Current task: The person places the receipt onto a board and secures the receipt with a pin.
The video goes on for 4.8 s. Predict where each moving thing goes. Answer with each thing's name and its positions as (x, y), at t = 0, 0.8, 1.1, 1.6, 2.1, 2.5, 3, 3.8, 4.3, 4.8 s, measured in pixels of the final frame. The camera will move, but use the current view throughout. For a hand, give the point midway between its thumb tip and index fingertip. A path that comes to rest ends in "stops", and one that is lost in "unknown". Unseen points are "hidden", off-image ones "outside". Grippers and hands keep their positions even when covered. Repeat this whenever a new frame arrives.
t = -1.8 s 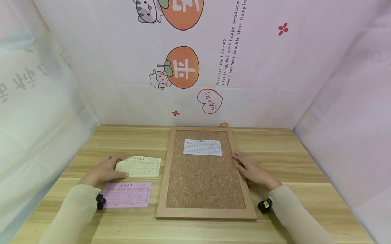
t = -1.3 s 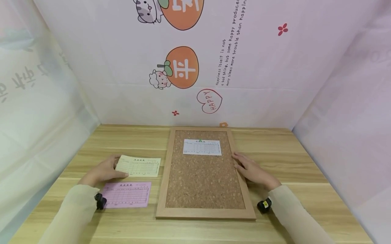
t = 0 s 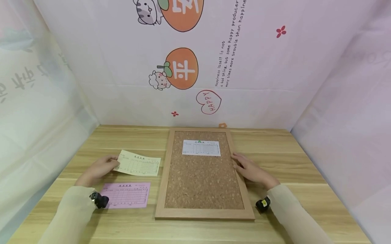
yellow receipt: (137, 164) (138, 158) (139, 156) (145, 155) (157, 154) (164, 155) (175, 154) (184, 153) (191, 156) (195, 159)
left hand: (123, 161) (122, 155) (123, 153) (129, 152) (141, 151) (149, 153) (159, 153) (168, 152) (175, 152) (180, 159)
right hand: (236, 160) (236, 159) (236, 160) (236, 159) (234, 159) (232, 159) (226, 159) (213, 158) (213, 159) (217, 161)

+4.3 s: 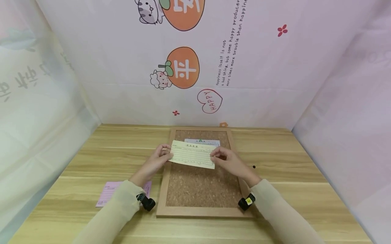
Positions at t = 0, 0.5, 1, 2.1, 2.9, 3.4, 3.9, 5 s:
yellow receipt: (192, 155) (196, 158) (201, 161) (203, 166) stops
left hand: (176, 151) (182, 158) (187, 161) (189, 165) stops
right hand: (214, 158) (218, 160) (223, 164) stops

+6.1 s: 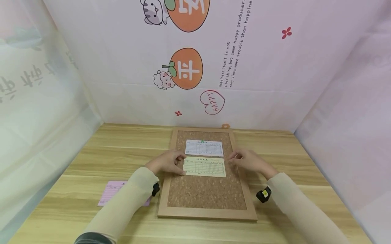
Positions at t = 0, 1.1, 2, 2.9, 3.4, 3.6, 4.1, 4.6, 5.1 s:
black push pin: hidden (255, 170) (255, 169) (258, 169) (258, 169) (257, 167) (250, 161) (237, 159) (225, 158)
right hand: (234, 160) (253, 163) (259, 169) (262, 168) (263, 169) (262, 168) (255, 161) (242, 158) (231, 158)

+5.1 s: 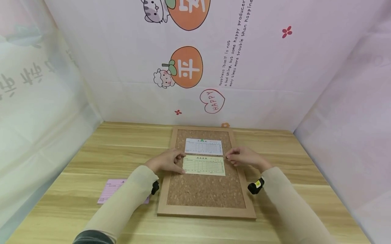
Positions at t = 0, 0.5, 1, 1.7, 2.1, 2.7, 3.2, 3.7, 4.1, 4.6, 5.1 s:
black push pin: (225, 157) (217, 156) (209, 155) (204, 155) (203, 154) (201, 155) stops
right hand: (230, 157) (221, 156) (213, 156) (209, 153) (207, 153) (206, 155) stops

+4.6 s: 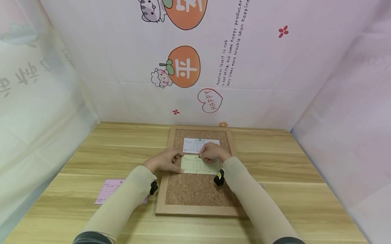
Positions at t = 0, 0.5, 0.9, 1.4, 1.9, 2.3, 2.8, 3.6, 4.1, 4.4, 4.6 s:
right hand: (204, 156) (205, 156) (204, 156) (206, 154) (212, 154) (220, 156) (228, 161) (236, 164) (240, 164) stops

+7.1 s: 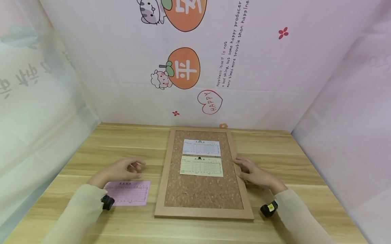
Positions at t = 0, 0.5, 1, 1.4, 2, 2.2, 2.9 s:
left hand: (147, 170) (131, 174) (120, 181) (118, 184) stops

